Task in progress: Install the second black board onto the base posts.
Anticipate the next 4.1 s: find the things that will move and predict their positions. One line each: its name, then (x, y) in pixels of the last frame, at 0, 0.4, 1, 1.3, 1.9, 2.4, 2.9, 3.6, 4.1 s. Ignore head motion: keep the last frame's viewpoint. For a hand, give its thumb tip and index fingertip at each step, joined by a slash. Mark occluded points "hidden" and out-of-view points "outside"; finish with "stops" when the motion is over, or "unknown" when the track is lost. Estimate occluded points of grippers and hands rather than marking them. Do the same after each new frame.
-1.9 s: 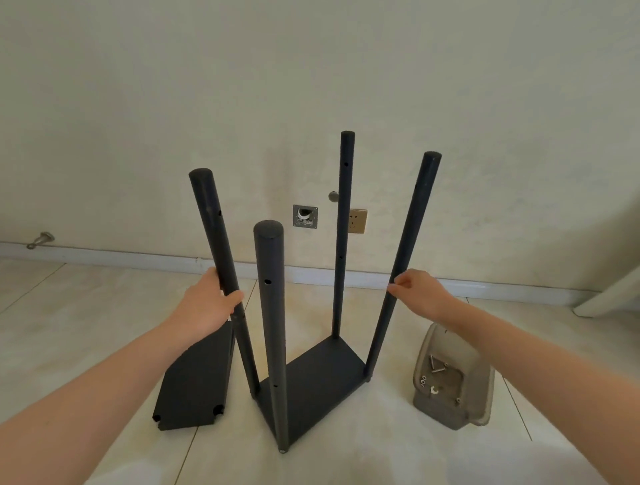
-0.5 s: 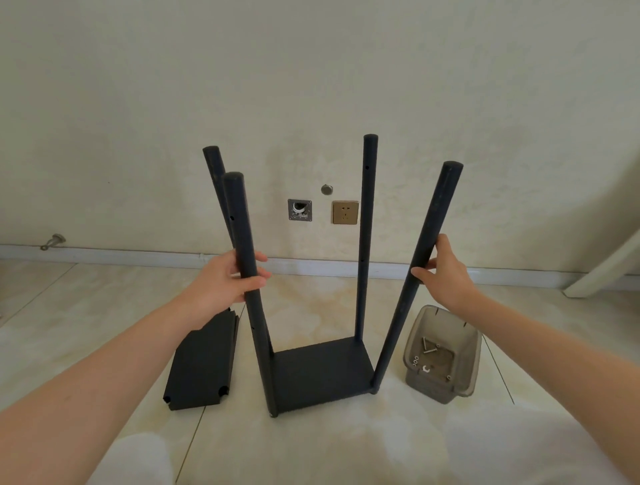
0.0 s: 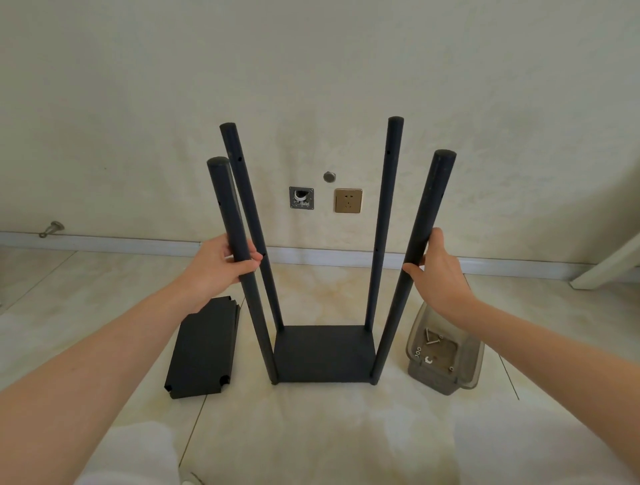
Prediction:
black notched shelf board: (203, 345) (203, 345) (203, 345) (203, 345) (203, 345) (199, 346) (186, 327) (184, 314) (279, 253)
left hand: (254, 263)/(253, 251) (252, 266)/(252, 255) (191, 308)/(195, 295) (160, 346)/(164, 340) (171, 384)/(164, 379) (162, 366)/(159, 383) (163, 367)/(166, 373) (76, 291)/(93, 284) (156, 235)/(169, 222)
right hand: (408, 262)/(420, 244) (404, 259)/(414, 241) (331, 343)/(344, 344) (264, 366)/(269, 368) (221, 375)/(232, 377) (214, 372)/(224, 377) (200, 336)/(208, 330) (249, 313)/(242, 302) (389, 232)/(388, 230)

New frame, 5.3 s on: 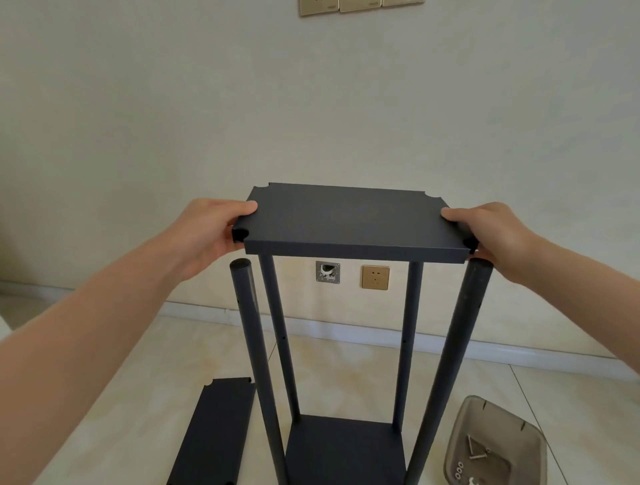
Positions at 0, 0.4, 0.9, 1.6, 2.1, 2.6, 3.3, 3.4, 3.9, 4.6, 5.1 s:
black notched shelf board: (352, 220) (357, 238) (357, 244) (357, 252) (351, 256) (349, 265) (347, 271) (347, 272) (347, 276) (347, 290) (347, 308)
left hand: (253, 208)/(260, 214) (254, 233)/(267, 231) (249, 241)/(260, 234) (257, 240)/(261, 247) (258, 240)/(262, 249) (259, 248)/(262, 259) (264, 265)/(268, 267) (264, 267)/(266, 269) (265, 271)/(266, 273) (268, 288)/(271, 287) (270, 302)/(270, 305)
right hand: (440, 212)/(449, 226) (439, 222)/(437, 235) (441, 230)/(438, 243) (444, 236)/(440, 252) (439, 245)/(436, 256) (450, 245)/(438, 259) (454, 263)/(461, 274) (459, 261)/(453, 273) (450, 280)/(455, 286) (443, 293)/(444, 300) (437, 309)/(438, 314)

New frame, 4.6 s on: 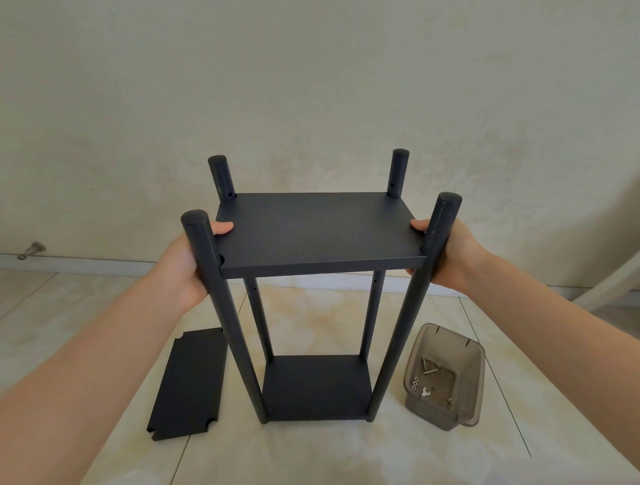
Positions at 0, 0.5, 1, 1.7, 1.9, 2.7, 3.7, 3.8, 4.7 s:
black four-post rack base: (316, 386) (316, 386) (316, 386) (316, 386) (316, 386) (316, 386) (316, 386) (316, 386) (309, 417)
black notched shelf board: (318, 231) (318, 249) (318, 267) (318, 289) (319, 294) (321, 308) (318, 309) (318, 310) (305, 323)
left hand: (237, 227)/(239, 228) (240, 243)/(240, 247) (245, 262)/(245, 266) (251, 292)/(251, 294) (254, 298)/(253, 301) (258, 314)/(253, 319) (227, 352)/(232, 348) (243, 353)/(241, 348) (320, 371)/(310, 357)
right hand: (410, 227)/(412, 233) (404, 242)/(405, 247) (400, 264)/(397, 269) (393, 285)/(396, 292) (392, 293)/(396, 298) (390, 307)/(400, 312) (398, 312)/(396, 319) (400, 314)/(395, 322) (348, 376)/(347, 375)

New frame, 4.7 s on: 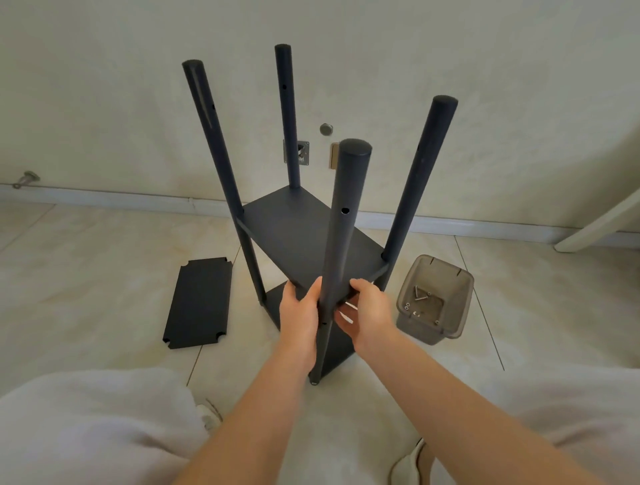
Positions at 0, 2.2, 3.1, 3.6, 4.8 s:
black four-post rack base: (310, 325) (315, 333) (319, 335) (319, 324) (317, 318)
left hand: (323, 280)/(312, 270) (282, 273)/(287, 274) (344, 289)/(343, 288) (327, 281)/(320, 280) (310, 279)/(308, 275)
right hand: (348, 285)/(347, 286) (347, 291)/(341, 258) (350, 262)/(350, 244) (333, 245)/(342, 245) (307, 256)/(308, 245)

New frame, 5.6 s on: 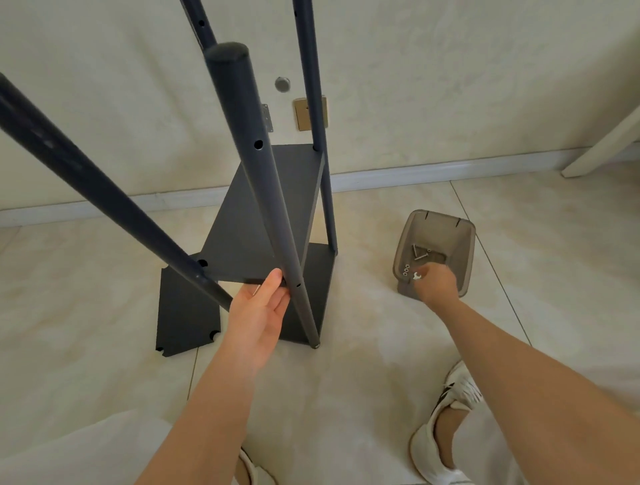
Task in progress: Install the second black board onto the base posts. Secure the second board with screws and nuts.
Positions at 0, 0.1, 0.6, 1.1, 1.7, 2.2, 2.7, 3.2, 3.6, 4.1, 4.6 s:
black notched shelf board: (266, 210) (268, 210) (271, 209) (269, 216) (269, 228) (279, 225) (280, 223) (273, 226) (269, 231) stops
translucent gray plastic hardware bin: (434, 253) (434, 253) (428, 262) (392, 322) (384, 354) stops
silver screw: hidden hidden hidden hidden hidden hidden hidden hidden (343, 323) (307, 325) (316, 321)
left hand: (277, 272)/(277, 268) (278, 271)/(281, 268) (278, 270)/(283, 273) (281, 272)/(286, 269) (279, 288)/(282, 287) (287, 296)/(290, 291) (288, 297)/(290, 291) (291, 293)/(292, 284) (292, 293)/(290, 283) (296, 298)/(295, 285) (297, 300)/(297, 289)
right hand: (423, 282)/(418, 277) (420, 283)/(418, 277) (414, 298)/(402, 290) (397, 367)/(376, 372) (369, 366)/(376, 376) (375, 350)/(367, 342) (384, 360)/(383, 350) (378, 350)/(379, 335) (344, 315)/(349, 319) (319, 331)/(313, 330) (317, 326)/(325, 328)

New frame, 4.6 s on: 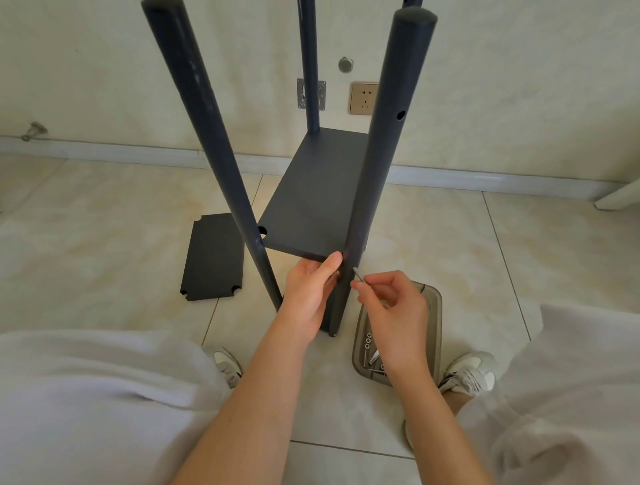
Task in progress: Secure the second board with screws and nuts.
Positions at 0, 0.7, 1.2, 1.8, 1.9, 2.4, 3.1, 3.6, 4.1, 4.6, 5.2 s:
left hand: (339, 257)/(338, 250) (336, 257)/(347, 261) (335, 256)/(342, 262) (336, 254)/(338, 262) (334, 254)/(340, 259) (340, 253)/(351, 253) (340, 250)/(351, 245) (329, 255)/(321, 266) (358, 269)/(349, 241) (351, 266)/(344, 239) (351, 266)/(341, 247)
right hand: (357, 280)/(366, 282) (353, 274)/(358, 275) (351, 271)/(358, 273) (351, 275)/(359, 272) (358, 277)/(356, 271) (363, 274)/(359, 273) (359, 267)/(361, 267) (354, 267)/(348, 236) (360, 260)/(354, 238) (343, 230)/(339, 230) (386, 313)/(384, 314)

